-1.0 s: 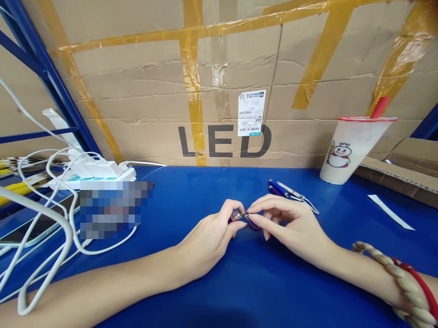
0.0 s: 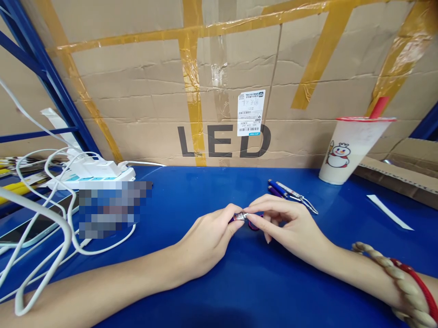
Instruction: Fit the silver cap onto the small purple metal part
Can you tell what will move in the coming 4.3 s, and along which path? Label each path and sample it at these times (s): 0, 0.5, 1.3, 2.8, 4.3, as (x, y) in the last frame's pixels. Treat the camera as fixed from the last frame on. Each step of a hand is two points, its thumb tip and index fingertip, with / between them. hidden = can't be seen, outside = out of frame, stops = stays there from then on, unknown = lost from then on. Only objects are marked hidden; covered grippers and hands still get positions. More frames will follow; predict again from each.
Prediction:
small purple metal tube: (237, 217) (238, 221) (239, 223) stops
left hand: (241, 219)/(243, 224) (243, 223)/(245, 230) (242, 226)/(246, 228) (243, 226)/(247, 227) (245, 228)/(248, 231)
right hand: (249, 218)/(242, 215) (248, 220)/(246, 222) (243, 228)/(261, 230) (242, 222)/(256, 229) (243, 226)/(259, 234)

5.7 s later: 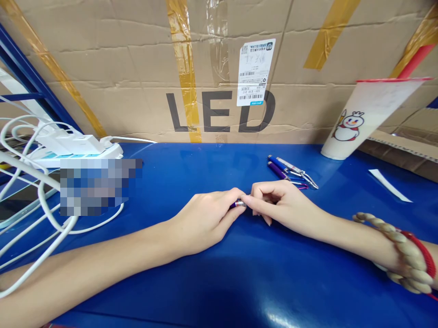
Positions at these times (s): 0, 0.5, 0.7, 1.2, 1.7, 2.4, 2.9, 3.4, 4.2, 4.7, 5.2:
silver cap with ring and clip: (244, 203) (243, 203) (243, 202) (243, 203) hidden hidden (245, 199) stops
left hand: (244, 206)/(243, 211) (243, 206)/(244, 211) (245, 206)/(246, 210) (243, 203)/(247, 208) (241, 203)/(247, 212) (241, 204)/(247, 217) (241, 205)/(248, 207) (236, 202)/(239, 204) (237, 199)/(240, 202) (237, 199)/(240, 203) (238, 205)/(241, 206)
right hand: (241, 199)/(260, 215) (240, 205)/(261, 216) (239, 203)/(262, 216) (239, 202)/(259, 213) (243, 199)/(257, 216) (243, 199)/(253, 224) (240, 202)/(252, 227) (241, 197)/(244, 194) (241, 197)/(243, 196) (243, 197)/(245, 197) (239, 199)/(251, 201)

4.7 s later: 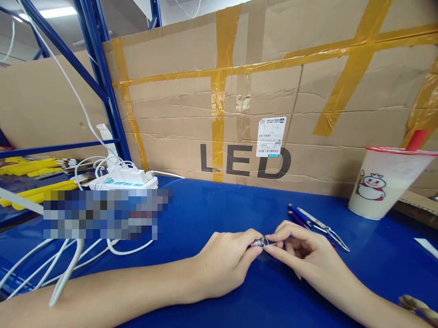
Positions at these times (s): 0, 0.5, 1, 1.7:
small purple metal tube: (257, 243) (256, 247) (256, 252) (257, 254)
left hand: (260, 246)/(262, 251) (261, 253)/(263, 255) (263, 257)/(262, 260) (263, 257)/(264, 263)
right hand: (266, 246)/(268, 247) (262, 246)/(273, 252) (260, 246)/(271, 256) (259, 249)/(273, 257)

